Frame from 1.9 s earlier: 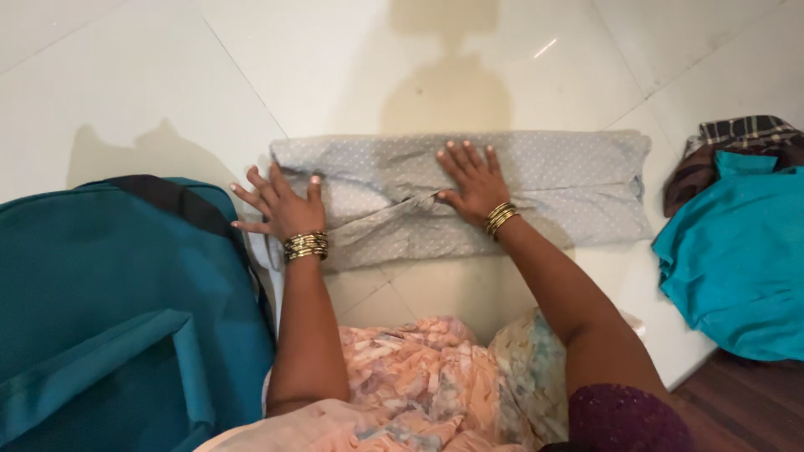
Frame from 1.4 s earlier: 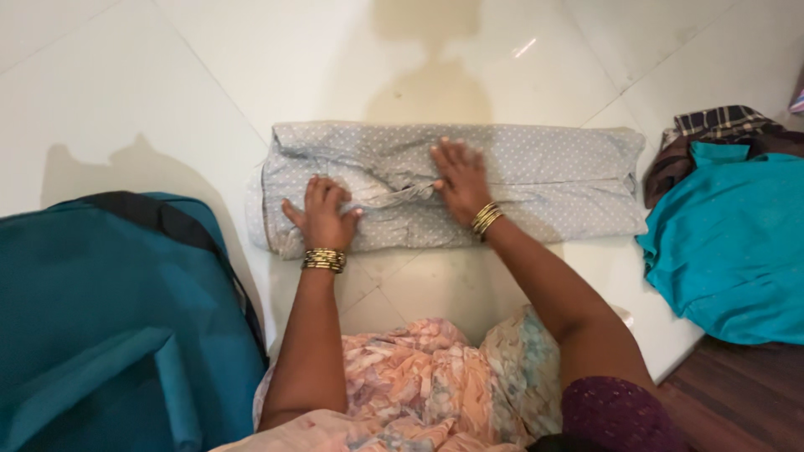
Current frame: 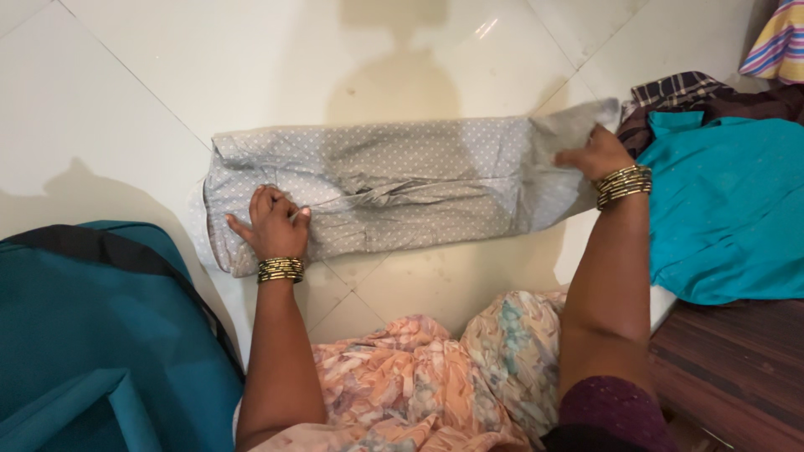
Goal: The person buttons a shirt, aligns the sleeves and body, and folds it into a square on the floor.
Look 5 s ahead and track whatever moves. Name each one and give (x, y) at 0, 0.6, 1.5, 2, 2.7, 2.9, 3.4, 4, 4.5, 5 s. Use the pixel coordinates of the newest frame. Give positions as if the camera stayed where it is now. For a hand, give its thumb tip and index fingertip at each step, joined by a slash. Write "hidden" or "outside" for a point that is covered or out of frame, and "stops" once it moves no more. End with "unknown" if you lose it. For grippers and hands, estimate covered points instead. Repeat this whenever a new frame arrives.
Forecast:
grey polka-dot shirt: (402, 188) (359, 195) (352, 191) (353, 191) (350, 187) (352, 184) (398, 161) (405, 157) (395, 194) (393, 187)
left hand: (307, 214)/(296, 216) (308, 216)/(296, 217) (309, 212)/(297, 216) (308, 214)/(296, 217) (307, 212)/(295, 214) (309, 211)/(296, 214) (358, 237)/(353, 231) (325, 217)/(340, 205) (336, 203)/(338, 198) (349, 208)/(327, 178)
right hand: (562, 158)/(592, 131) (448, 149)/(456, 124) (422, 190)/(423, 178) (410, 186)/(404, 131) (390, 172)/(428, 114) (384, 181)/(399, 131) (408, 117)/(403, 78) (445, 236)/(425, 221) (465, 188)/(460, 193) (457, 185)/(465, 174)

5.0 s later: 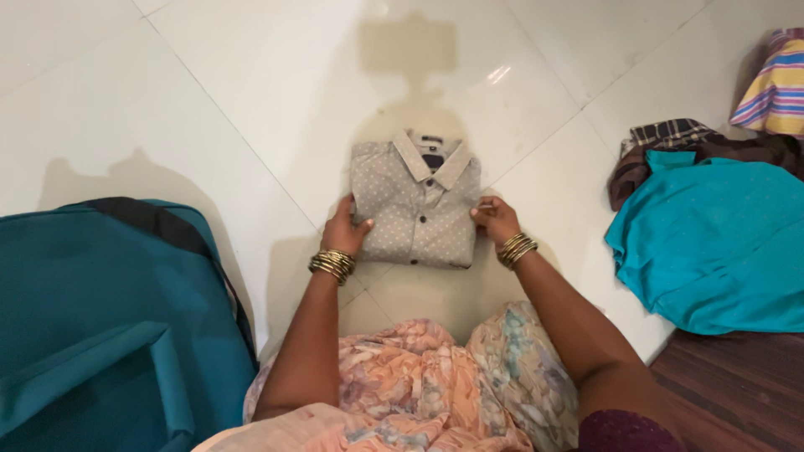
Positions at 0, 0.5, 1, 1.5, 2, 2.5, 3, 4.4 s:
left hand: (374, 221)/(355, 193) (416, 248)/(393, 205) (405, 279)/(390, 250) (430, 298)/(417, 269) (429, 268)/(418, 245) (401, 333)/(391, 316) (407, 320)/(389, 311) (454, 362)/(440, 343)
right hand: (473, 208)/(481, 199) (416, 213)/(429, 170) (559, 298)/(542, 302) (642, 370)/(608, 353) (665, 410)/(636, 393) (587, 397)/(569, 379) (609, 302)/(595, 280) (459, 282)/(436, 254)

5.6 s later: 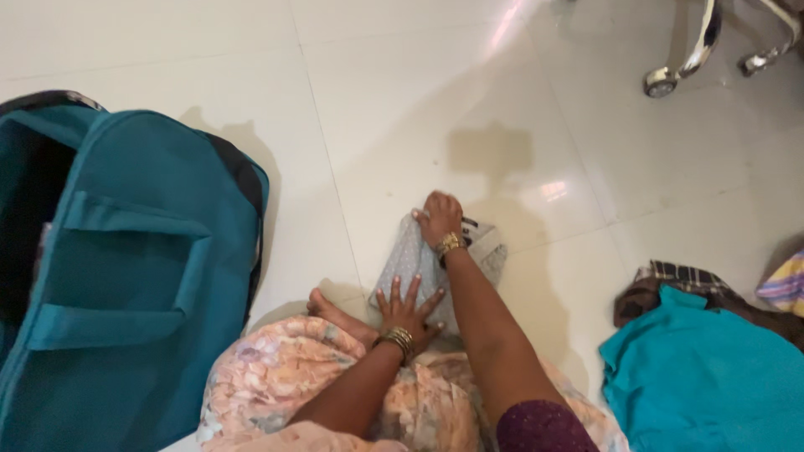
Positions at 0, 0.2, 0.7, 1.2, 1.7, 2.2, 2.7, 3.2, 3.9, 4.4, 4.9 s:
grey polka-dot shirt: (433, 267) (431, 273) (431, 273) (431, 273) (431, 273) (431, 273) (431, 273) (431, 273) (426, 274) (428, 277) (442, 290)
left hand: (442, 325)/(440, 289) (440, 325)/(438, 289) (439, 320)/(436, 285) (410, 325)/(397, 317) (410, 364)/(397, 357) (413, 357)/(405, 351) (506, 294)/(497, 284) (439, 317)/(429, 301) (440, 311)/(410, 281) (437, 313)/(408, 282) (394, 286)/(372, 277)
right hand: (415, 215)/(426, 202) (422, 223)/(435, 200) (456, 269)/(469, 240) (452, 307)/(472, 276) (455, 326)/(472, 300) (464, 302)/(465, 288) (440, 321)/(430, 303) (434, 305)/(429, 304) (450, 254)/(456, 251) (482, 250)/(495, 245) (464, 312)/(482, 316)

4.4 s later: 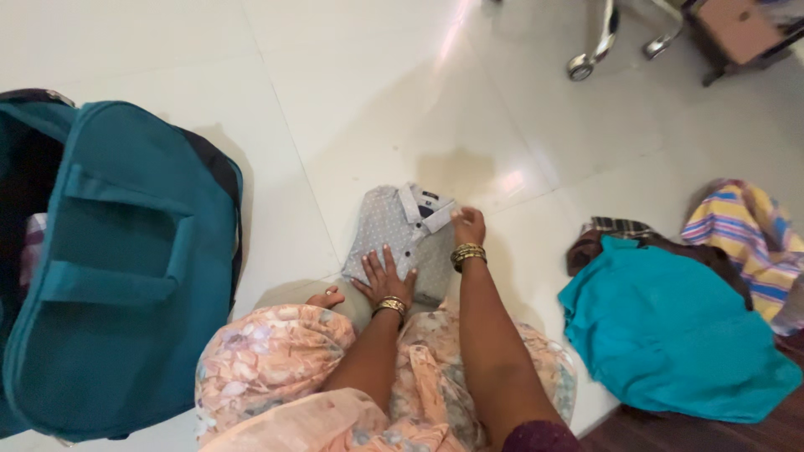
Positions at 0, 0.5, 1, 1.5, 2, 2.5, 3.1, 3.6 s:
grey polka-dot shirt: (402, 241) (416, 250) (412, 249) (402, 251) (394, 247) (164, 56) (23, 214) (45, 236)
left hand: (414, 273)/(384, 248) (372, 252)/(349, 247) (385, 258)/(357, 251) (387, 263)/(367, 236) (405, 275)/(391, 272) (203, 148)/(173, 162) (60, 298)/(39, 301) (55, 301)/(58, 293)
right hand: (449, 210)/(460, 205) (438, 268)/(456, 272) (430, 274)/(451, 274) (427, 262)/(442, 253) (422, 251)/(416, 253) (419, 262)/(418, 264) (409, 267)/(411, 265) (418, 269)/(420, 262)

